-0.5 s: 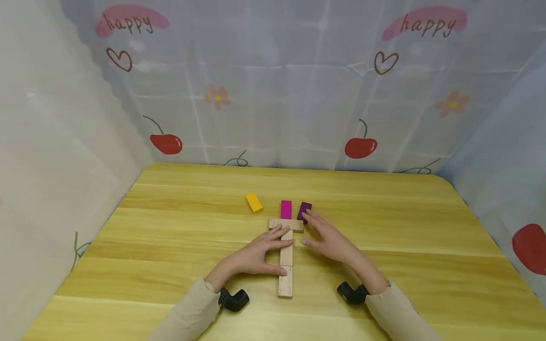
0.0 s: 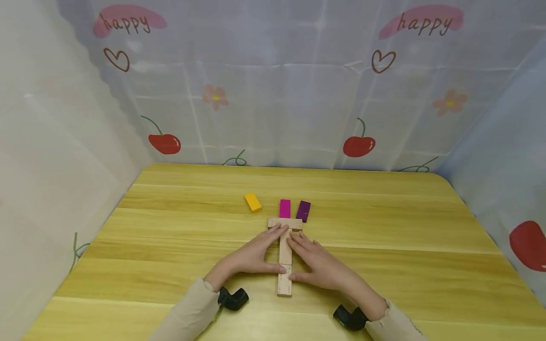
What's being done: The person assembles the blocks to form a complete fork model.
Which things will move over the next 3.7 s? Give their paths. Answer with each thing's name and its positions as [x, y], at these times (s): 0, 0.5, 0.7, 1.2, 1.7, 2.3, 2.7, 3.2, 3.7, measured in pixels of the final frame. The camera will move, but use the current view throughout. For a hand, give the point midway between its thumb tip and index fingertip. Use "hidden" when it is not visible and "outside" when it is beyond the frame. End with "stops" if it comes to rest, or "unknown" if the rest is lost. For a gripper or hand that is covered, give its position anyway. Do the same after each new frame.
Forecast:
yellow rectangular block: [253, 203] [253, 203] [253, 203] [253, 202] [255, 202] [266, 207] stops
left hand: [289, 246] [286, 238] [274, 217] [255, 200] [258, 201] [268, 206] stops

